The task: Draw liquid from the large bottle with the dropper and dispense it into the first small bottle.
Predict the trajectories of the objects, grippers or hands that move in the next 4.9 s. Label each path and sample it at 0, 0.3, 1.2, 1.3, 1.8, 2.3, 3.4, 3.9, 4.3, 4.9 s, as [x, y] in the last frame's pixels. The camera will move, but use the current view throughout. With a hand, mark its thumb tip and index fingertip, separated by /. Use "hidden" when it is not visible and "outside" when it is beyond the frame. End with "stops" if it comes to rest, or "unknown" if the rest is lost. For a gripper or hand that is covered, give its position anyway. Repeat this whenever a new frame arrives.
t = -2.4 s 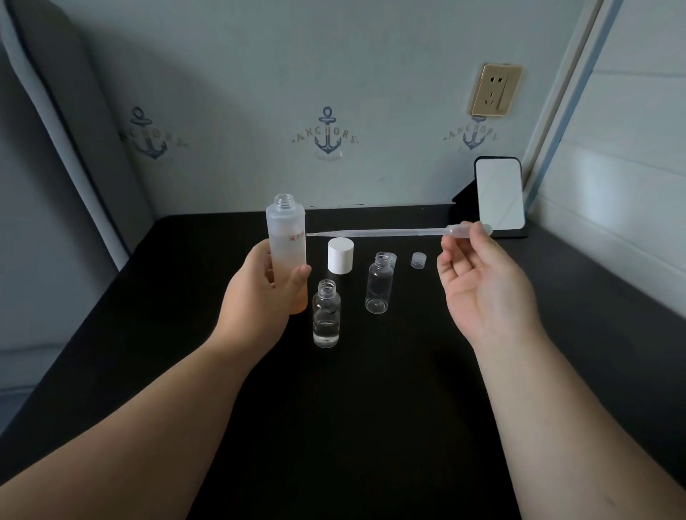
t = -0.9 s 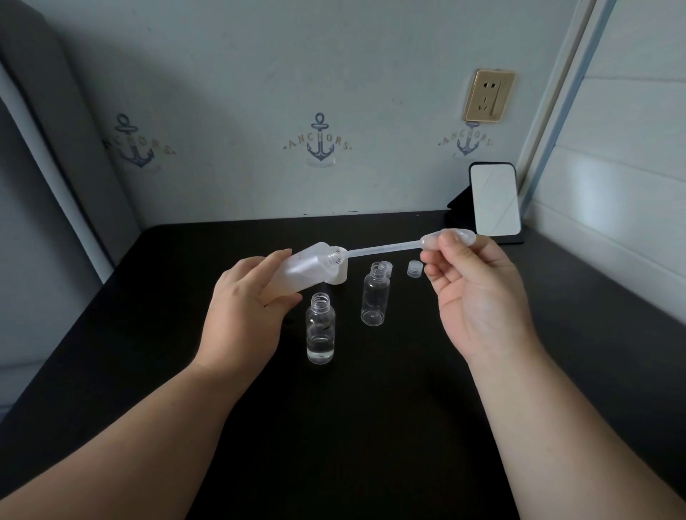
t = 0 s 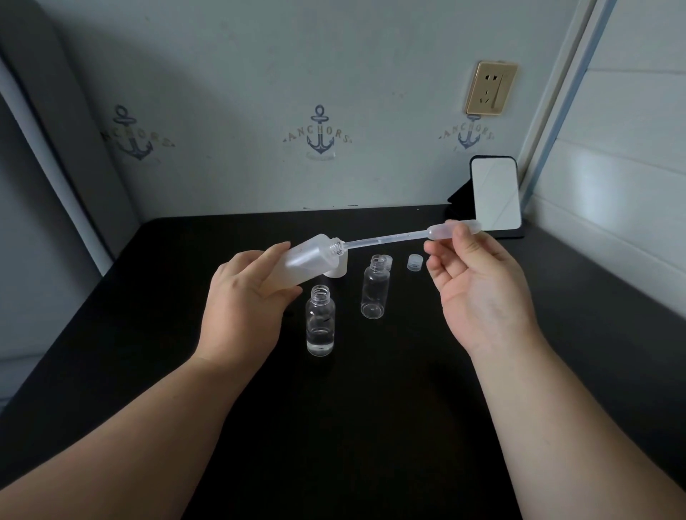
large frosted bottle with orange base: [292, 268] [278, 255] [272, 259] [272, 259] [272, 259] [272, 259] [272, 259] [272, 259] [272, 260] [289, 260]
translucent plastic dropper: [399, 237] [410, 223] [417, 253] [417, 253] [418, 255] [419, 259] [416, 253] [411, 242] [405, 237] [419, 226]
left hand: [291, 287]/[281, 240] [283, 273]/[267, 234] [250, 254]/[233, 238] [255, 260]/[251, 254] [342, 330]/[324, 312] [333, 325]/[330, 301] [345, 327]/[318, 325] [255, 264]/[226, 233] [292, 273]/[270, 250] [296, 283]/[287, 249]
right hand: [456, 227]/[444, 230] [492, 220]/[475, 223] [479, 224]/[474, 231] [479, 224]/[472, 230] [478, 224]/[477, 233] [475, 225]/[478, 230] [486, 226]/[477, 224] [481, 225]/[471, 225] [478, 223]/[469, 225] [494, 221]/[482, 222]

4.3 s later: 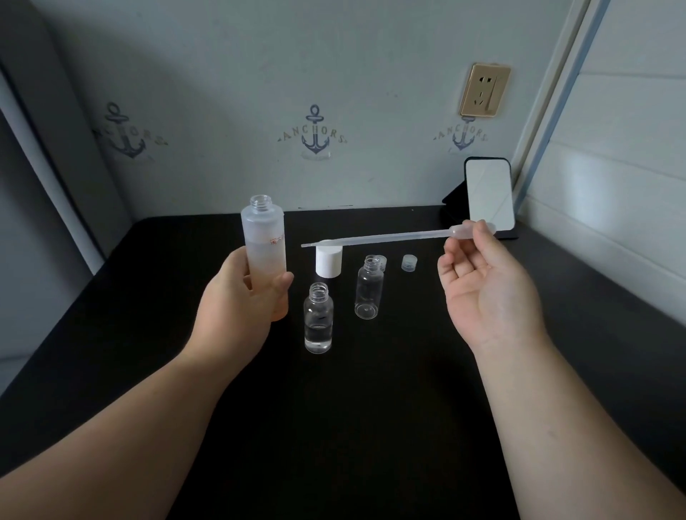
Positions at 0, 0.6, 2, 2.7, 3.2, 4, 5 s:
large frosted bottle with orange base: [266, 259] [283, 260] [288, 270] [267, 258] stops
translucent plastic dropper: [399, 237] [413, 226] [401, 237] [416, 246] [413, 255] [414, 254] [412, 261]
left hand: [285, 273]/[263, 250] [290, 283]/[281, 249] [285, 293]/[273, 248] [287, 272]/[261, 246] [272, 265]/[239, 234] [341, 327]/[326, 311] [334, 327]/[332, 302]
right hand: [471, 224]/[462, 226] [487, 222]/[475, 223] [460, 226]/[450, 228] [483, 224]/[473, 231] [476, 225]/[466, 229] [476, 224]/[470, 230] [466, 226]/[470, 227]

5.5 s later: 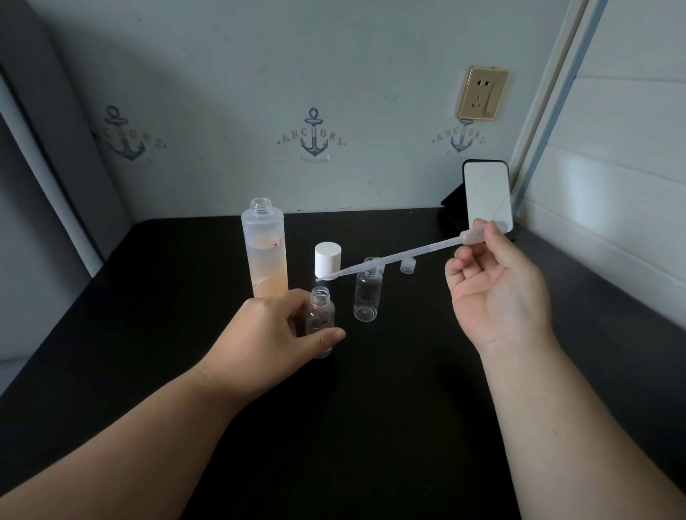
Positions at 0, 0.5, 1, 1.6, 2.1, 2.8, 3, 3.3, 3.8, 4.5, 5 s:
large frosted bottle with orange base: [267, 263] [267, 263] [272, 263] [278, 263] [290, 275] [293, 276] [288, 274] [282, 268] [274, 265] stops
translucent plastic dropper: [413, 252] [406, 242] [410, 221] [408, 229] [401, 246] [379, 250] [393, 243] [405, 234] [417, 237] [412, 257] [415, 257]
left hand: [341, 333]/[319, 326] [252, 261]/[225, 235] [289, 275]/[272, 245] [284, 283]/[274, 244] [292, 295]/[281, 249] [293, 297]/[284, 249] [290, 293]/[278, 247] [287, 289]/[273, 245] [292, 278]/[268, 245] [249, 257]/[234, 242] [342, 326]/[318, 317]
right hand: [479, 227]/[470, 224] [474, 228]/[467, 233] [483, 224]/[470, 225] [480, 224]/[470, 229] [450, 233]/[454, 234] [429, 240]/[422, 237] [448, 232]/[441, 231] [478, 227]/[464, 226] [485, 227]/[475, 230] [477, 227]/[467, 225] [475, 225]/[471, 227]

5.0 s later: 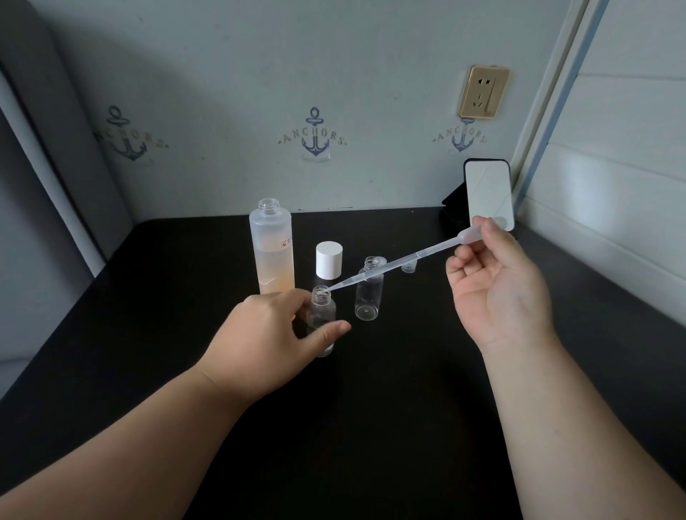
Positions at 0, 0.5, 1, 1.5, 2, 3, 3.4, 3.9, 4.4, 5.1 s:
large frosted bottle with orange base: [274, 263] [274, 263] [274, 263] [274, 263] [274, 263] [275, 263] [277, 264] [283, 259] [291, 276] [299, 279]
translucent plastic dropper: [416, 256] [416, 258] [416, 260] [415, 262] [416, 254] [402, 239] [405, 226] [409, 227] [405, 245] [359, 265]
left hand: [343, 325]/[319, 316] [336, 327]/[328, 309] [338, 326]/[330, 306] [338, 329]/[332, 307] [339, 324]/[324, 318] [294, 273]/[243, 230] [295, 277]/[273, 245] [289, 282]/[277, 241] [289, 297]/[284, 251] [293, 298]/[290, 252]
right hand: [476, 224]/[472, 225] [475, 222]/[478, 230] [473, 224]/[479, 227] [472, 225]/[483, 230] [479, 226]/[473, 223] [474, 226]/[465, 229] [480, 223]/[467, 226] [483, 224]/[469, 229] [454, 231]/[457, 235] [405, 255]/[396, 253]

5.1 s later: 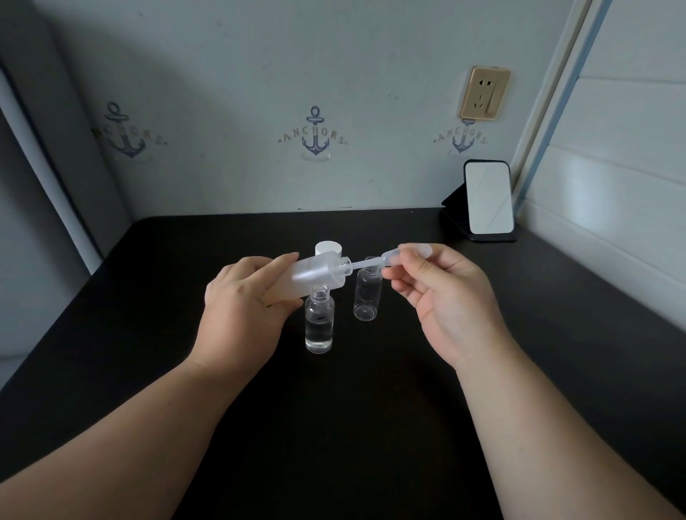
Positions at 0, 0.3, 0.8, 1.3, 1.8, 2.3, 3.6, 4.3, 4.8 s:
large frosted bottle with orange base: [298, 279] [292, 276] [281, 267] [272, 255] [265, 260] stops
translucent plastic dropper: [359, 265] [375, 254] [403, 236] [411, 227] [411, 256] [413, 258] [417, 257] [416, 259] [417, 252]
left hand: [291, 298]/[289, 251] [289, 296]/[283, 249] [282, 288]/[269, 240] [283, 274]/[272, 245] [287, 272]/[256, 241] [277, 274]/[276, 273] [331, 333]/[332, 299] [331, 332]/[333, 299] [338, 333]/[322, 320]
right hand: [405, 256]/[396, 253] [423, 245]/[415, 242] [466, 232]/[458, 229] [480, 230]/[471, 231] [475, 232]/[468, 231] [474, 231]/[468, 232] [476, 223]/[480, 230] [471, 227]/[483, 228] [481, 227]/[476, 225]

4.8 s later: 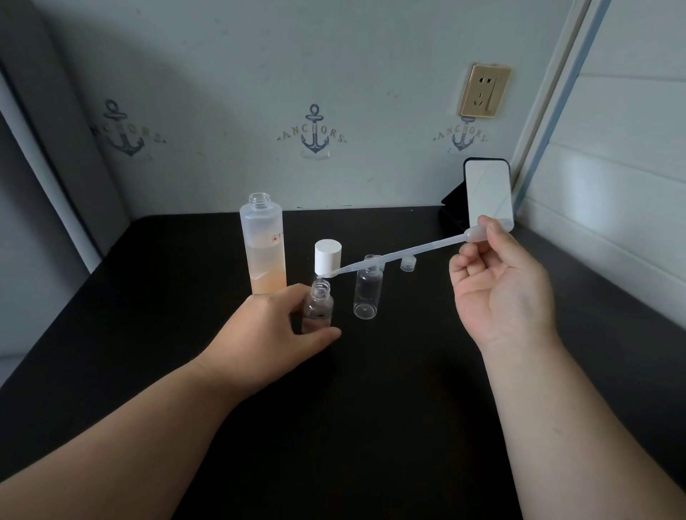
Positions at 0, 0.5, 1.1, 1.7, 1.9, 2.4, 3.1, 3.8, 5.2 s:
large frosted bottle with orange base: [265, 257] [265, 257] [265, 258] [276, 257] [277, 261] [292, 271] [292, 271] [274, 252] [266, 257]
translucent plastic dropper: [417, 250] [414, 243] [406, 229] [409, 225] [410, 230] [391, 247] [378, 249] [412, 225] [416, 255]
left hand: [338, 332]/[321, 318] [277, 266]/[285, 259] [283, 273]/[265, 248] [281, 282]/[273, 241] [277, 286]/[272, 239] [282, 294]/[282, 244] [283, 293]/[282, 244] [279, 278]/[264, 233] [310, 286]/[293, 261]
right hand: [481, 225]/[476, 223] [482, 226]/[476, 228] [478, 224]/[468, 228] [481, 225]/[472, 230] [478, 225]/[471, 230] [441, 234]/[441, 236] [427, 241]/[421, 234] [485, 225]/[471, 225] [477, 228]/[470, 226]

